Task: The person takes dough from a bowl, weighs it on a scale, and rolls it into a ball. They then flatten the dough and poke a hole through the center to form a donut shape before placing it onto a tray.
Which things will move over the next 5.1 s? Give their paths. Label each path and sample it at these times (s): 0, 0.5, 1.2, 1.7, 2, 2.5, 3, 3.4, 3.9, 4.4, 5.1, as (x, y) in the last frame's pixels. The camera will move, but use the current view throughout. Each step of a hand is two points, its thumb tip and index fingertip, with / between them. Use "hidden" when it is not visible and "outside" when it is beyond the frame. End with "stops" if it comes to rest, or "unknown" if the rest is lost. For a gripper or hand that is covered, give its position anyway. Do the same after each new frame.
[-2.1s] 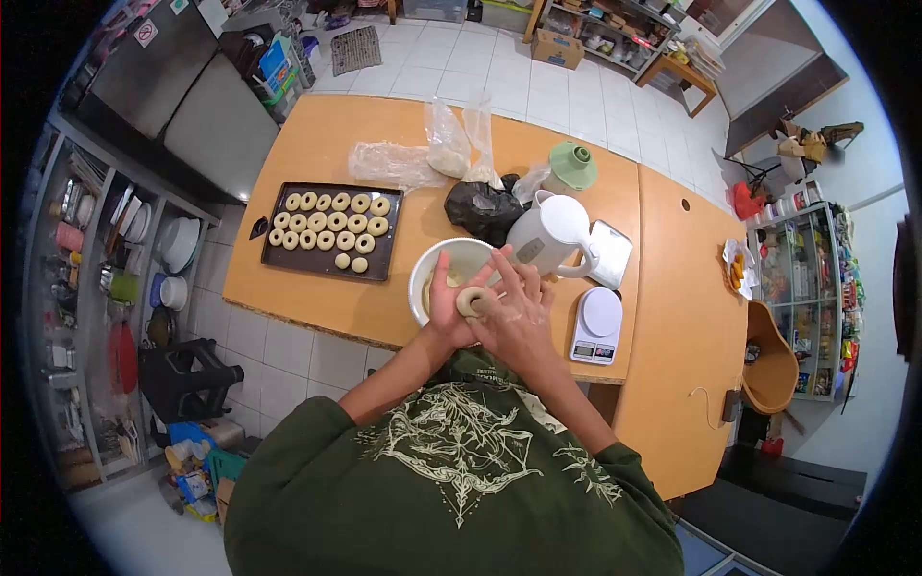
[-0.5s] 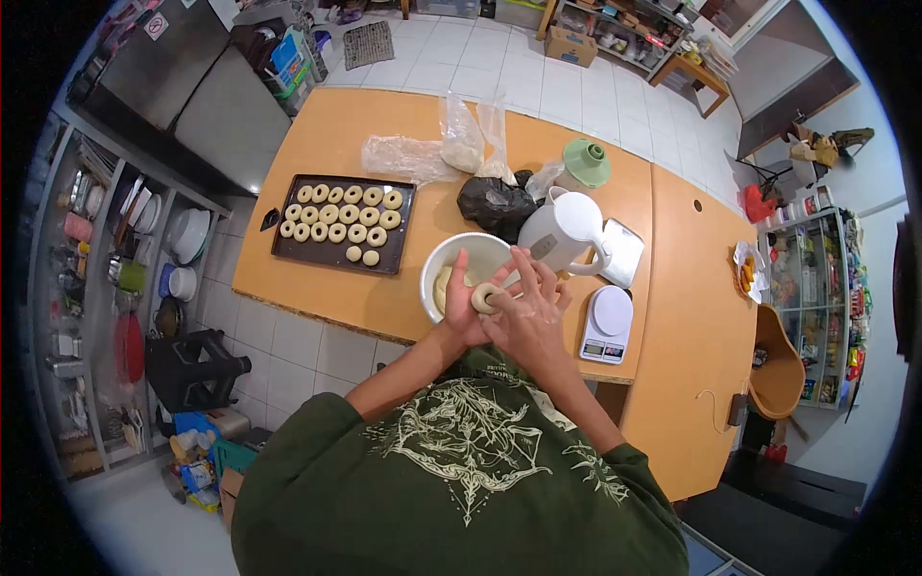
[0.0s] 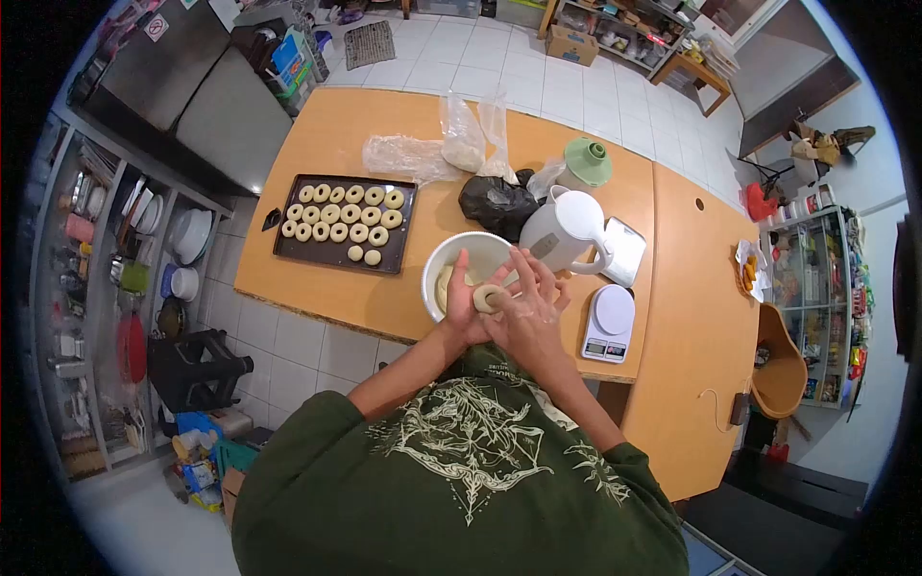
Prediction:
pale dough ring: (487, 298) (488, 299) (486, 295) (487, 298) (490, 299) (485, 299) (482, 296) (479, 295) (498, 290) (497, 294) (494, 277)
right hand: (487, 315)/(493, 302) (481, 314)/(493, 300) (486, 312)/(497, 296) (485, 315)/(498, 300) (487, 317)/(497, 302) (486, 315)/(492, 298) (485, 316)/(489, 297) (491, 304)/(503, 287) (506, 285)/(511, 269) (504, 284)/(505, 269) (501, 282)/(495, 276)

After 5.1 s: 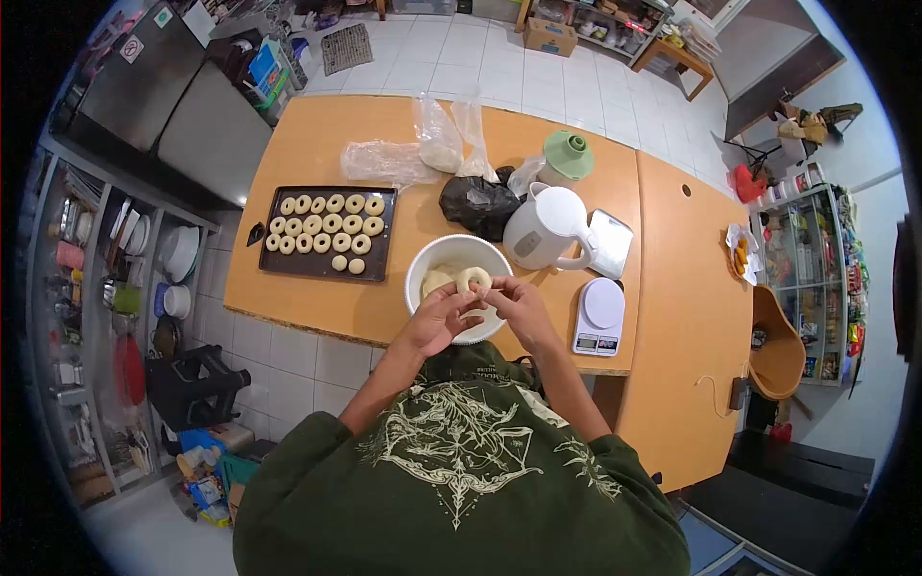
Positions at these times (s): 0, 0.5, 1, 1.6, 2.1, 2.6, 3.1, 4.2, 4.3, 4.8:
pale dough ring: (474, 282) (481, 293) (472, 289) (473, 287) (472, 282) (474, 289) (469, 282) (457, 299) (452, 302) (434, 302)
left hand: (464, 288)/(478, 281) (462, 289)/(479, 286) (460, 284)/(477, 285) (449, 284)/(469, 281) (449, 279)/(466, 277) (459, 286)/(469, 288) (456, 283)/(465, 280) (444, 299)/(456, 293) (440, 304)/(454, 295) (422, 305)/(432, 298)
right hand: (481, 287)/(475, 281) (494, 289)/(494, 274) (479, 287)/(475, 289) (486, 282)/(479, 280) (484, 284)/(479, 266) (476, 285)/(476, 272) (482, 283)/(478, 268) (462, 294)/(457, 293) (456, 297)/(451, 296) (435, 303)/(432, 291)

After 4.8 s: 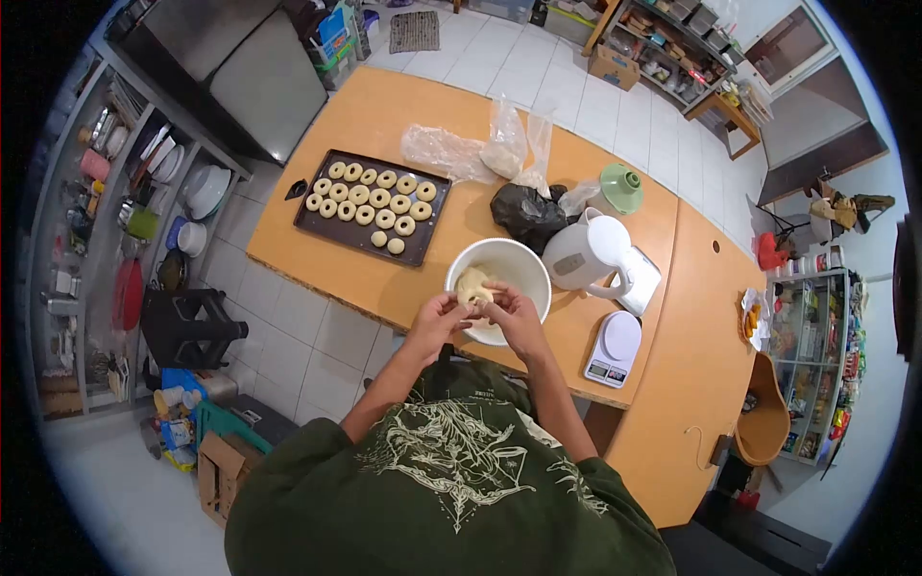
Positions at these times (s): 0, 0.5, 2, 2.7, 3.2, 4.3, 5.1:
pale dough ring: (477, 298) (426, 269) (313, 220) stops
left hand: (464, 299)/(474, 294) (404, 267)/(413, 256) (299, 212)/(302, 213) (296, 216)/(299, 217) (297, 215)/(301, 214) (337, 242)/(344, 246) (326, 253)/(336, 258)
right hand: (480, 299)/(478, 288) (433, 267)/(434, 254) (305, 211)/(315, 211) (312, 218)/(319, 215) (312, 220)/(318, 216) (375, 240)/(378, 230) (373, 244)/(378, 231)

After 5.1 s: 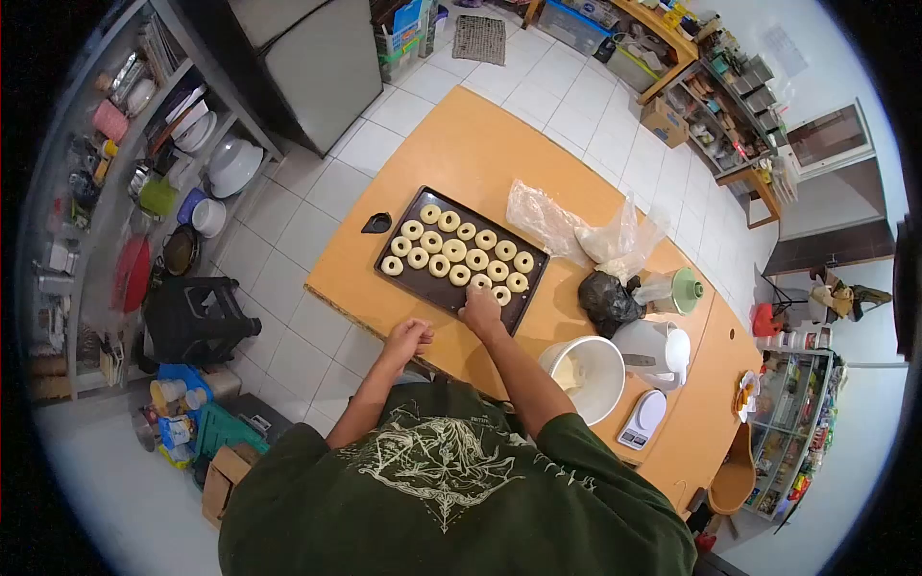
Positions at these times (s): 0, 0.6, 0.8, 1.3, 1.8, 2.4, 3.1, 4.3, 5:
small dough ball: hidden (479, 295) (479, 321) (578, 385) (648, 428) (660, 415) (665, 420) (653, 416) (635, 435)
left hand: (424, 319)/(431, 323) (438, 300)/(450, 309) (479, 282)/(506, 295) (583, 341)/(603, 361) (656, 395)/(660, 410) (648, 412)/(646, 413) (653, 411)/(649, 414) (649, 408)/(647, 411) (644, 401)/(653, 406)
right hand: (463, 306)/(468, 293) (470, 297)/(480, 283) (476, 326)/(478, 308) (576, 388)/(587, 366) (645, 429)/(655, 414) (654, 412)/(662, 407) (675, 431)/(676, 429) (648, 417)/(657, 409) (633, 443)/(645, 424)

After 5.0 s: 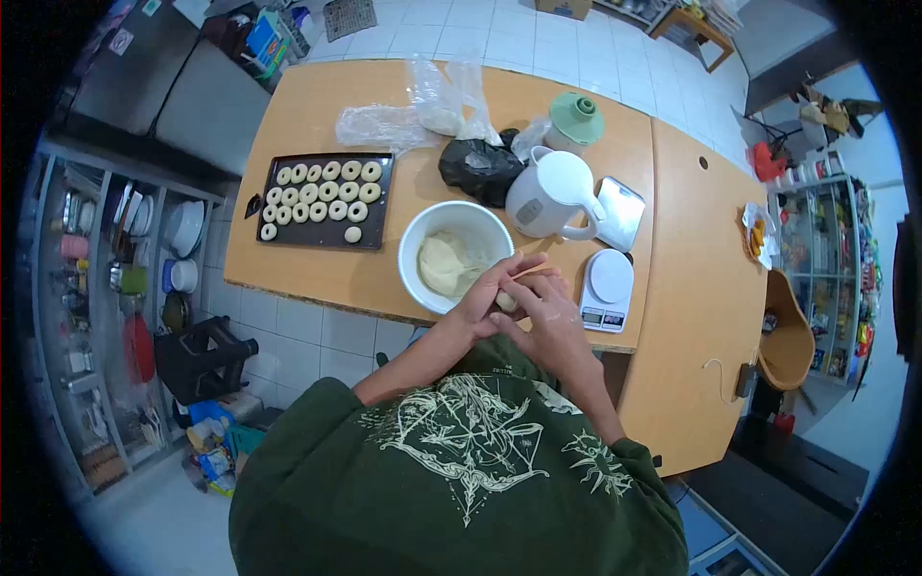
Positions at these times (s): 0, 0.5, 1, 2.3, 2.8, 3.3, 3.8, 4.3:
left hand: (514, 251)/(543, 256) (437, 235)/(504, 248) (399, 221)/(451, 224) unknown
right hand: (508, 312)/(509, 279) (439, 274)/(445, 217) (343, 284)/(358, 213) (392, 245)/(397, 208) (361, 272)/(379, 228) (398, 234)/(425, 190) (406, 259)/(427, 215) (381, 277)/(397, 230)

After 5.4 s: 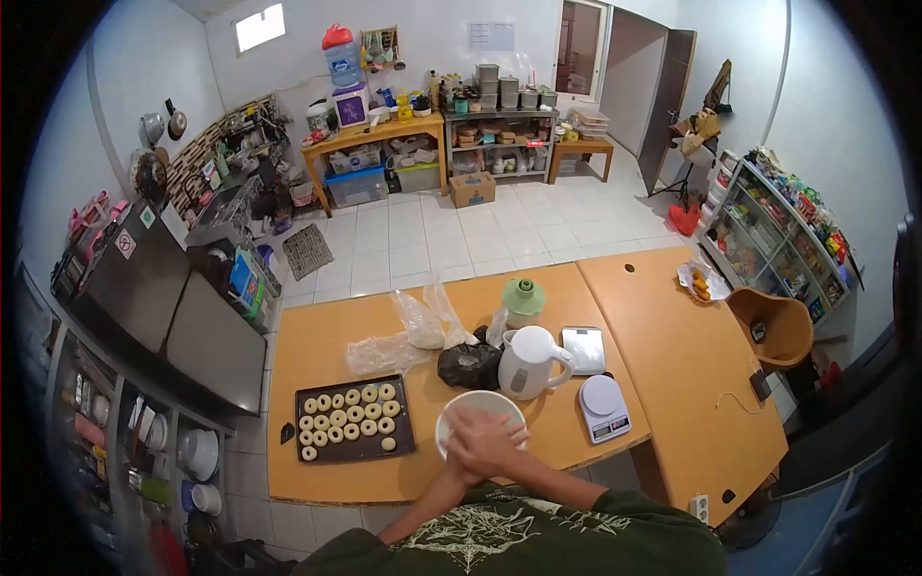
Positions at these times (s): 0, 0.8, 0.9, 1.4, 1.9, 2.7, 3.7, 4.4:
right hand: (448, 438)/(455, 407) (451, 432)/(460, 403) (452, 431)/(462, 403) (451, 436)/(453, 402) (438, 435)/(439, 393) (439, 435)/(444, 393) (443, 428)/(449, 397) (443, 429)/(454, 398)

